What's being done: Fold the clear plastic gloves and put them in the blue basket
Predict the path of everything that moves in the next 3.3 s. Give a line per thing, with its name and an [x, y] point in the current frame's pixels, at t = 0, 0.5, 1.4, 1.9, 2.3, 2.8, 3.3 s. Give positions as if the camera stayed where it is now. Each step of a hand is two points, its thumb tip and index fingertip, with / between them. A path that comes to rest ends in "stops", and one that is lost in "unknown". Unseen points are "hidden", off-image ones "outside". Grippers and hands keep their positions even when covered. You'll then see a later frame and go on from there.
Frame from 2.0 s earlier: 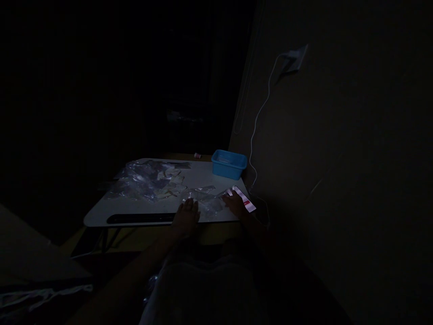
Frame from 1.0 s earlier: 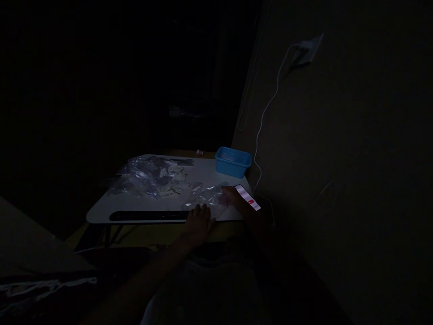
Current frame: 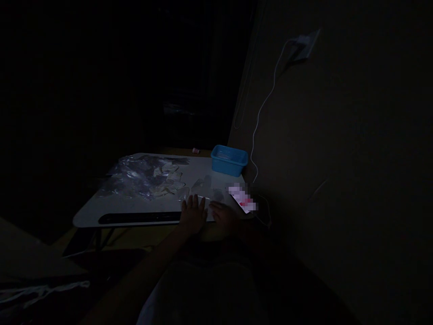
left hand: [206, 211]/[204, 199] [204, 212]/[202, 200] [194, 215]/[191, 202] [191, 216]/[188, 203] [190, 216]/[188, 203] [191, 216]/[189, 203] [194, 215]/[192, 202]
right hand: [213, 213]/[206, 207] [222, 192]/[219, 186] [204, 213]/[200, 204] [219, 193]/[217, 192] [225, 182]/[222, 181] [206, 204]/[207, 194] [213, 194]/[211, 185]

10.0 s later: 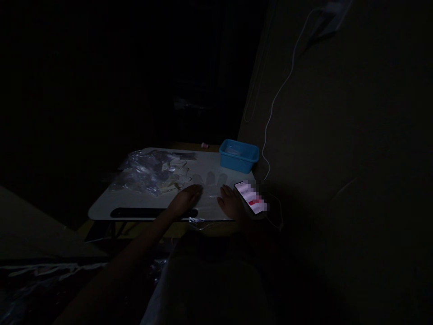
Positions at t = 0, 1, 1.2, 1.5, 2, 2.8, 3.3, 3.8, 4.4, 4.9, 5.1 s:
left hand: [199, 193]/[203, 188] [208, 183]/[208, 180] [215, 185]/[216, 185] [216, 181]/[215, 181] [214, 186]/[216, 179] [216, 200]/[214, 191] stops
right hand: [218, 198]/[220, 189] [218, 199]/[220, 188] [218, 198]/[220, 188] [218, 198]/[219, 188] [218, 198]/[219, 188] [221, 195]/[216, 188] [223, 181]/[218, 178] [234, 190]/[230, 183] [245, 192]/[251, 181] [223, 200]/[223, 191] [225, 195]/[226, 188]

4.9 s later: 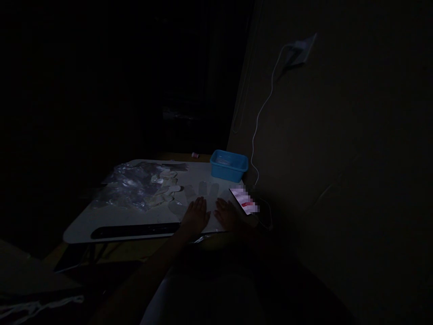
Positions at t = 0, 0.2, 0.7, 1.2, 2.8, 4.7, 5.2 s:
right hand: [215, 210]/[215, 201] [218, 206]/[218, 198] [211, 202]/[209, 194] [211, 192]/[211, 186] unknown

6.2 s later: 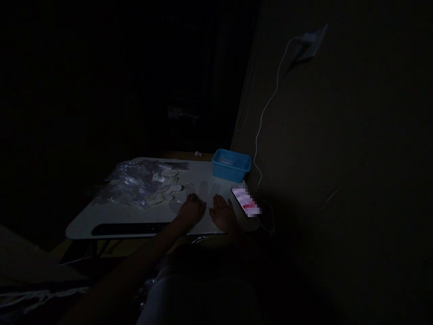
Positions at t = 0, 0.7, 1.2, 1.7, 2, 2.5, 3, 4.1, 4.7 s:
right hand: [210, 209]/[212, 197] [210, 208]/[212, 197] [211, 208]/[213, 197] [211, 209]/[213, 198] [212, 208]/[213, 197] [217, 204]/[216, 195] [226, 206]/[225, 192] [224, 207]/[221, 196] [223, 206]/[220, 197]

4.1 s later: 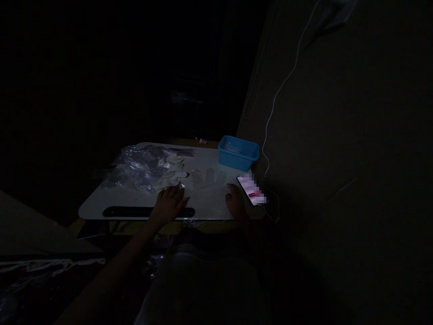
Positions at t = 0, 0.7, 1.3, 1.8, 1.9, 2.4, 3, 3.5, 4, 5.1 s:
left hand: [186, 200]/[185, 191] [182, 196]/[182, 183] [189, 192]/[191, 184] [209, 209]/[216, 198] [195, 203]/[200, 195] [189, 207]/[189, 201] [188, 200]/[189, 196] [187, 204]/[189, 200] [188, 205]/[190, 203] [188, 205]/[189, 204]
right hand: [229, 194]/[226, 184] [228, 194]/[225, 185] [228, 194]/[225, 185] [229, 194]/[225, 185] [228, 194]/[225, 185] [228, 194]/[225, 185] [229, 194]/[225, 185] [230, 195]/[227, 184] [198, 194]/[203, 180] [197, 190]/[205, 178]

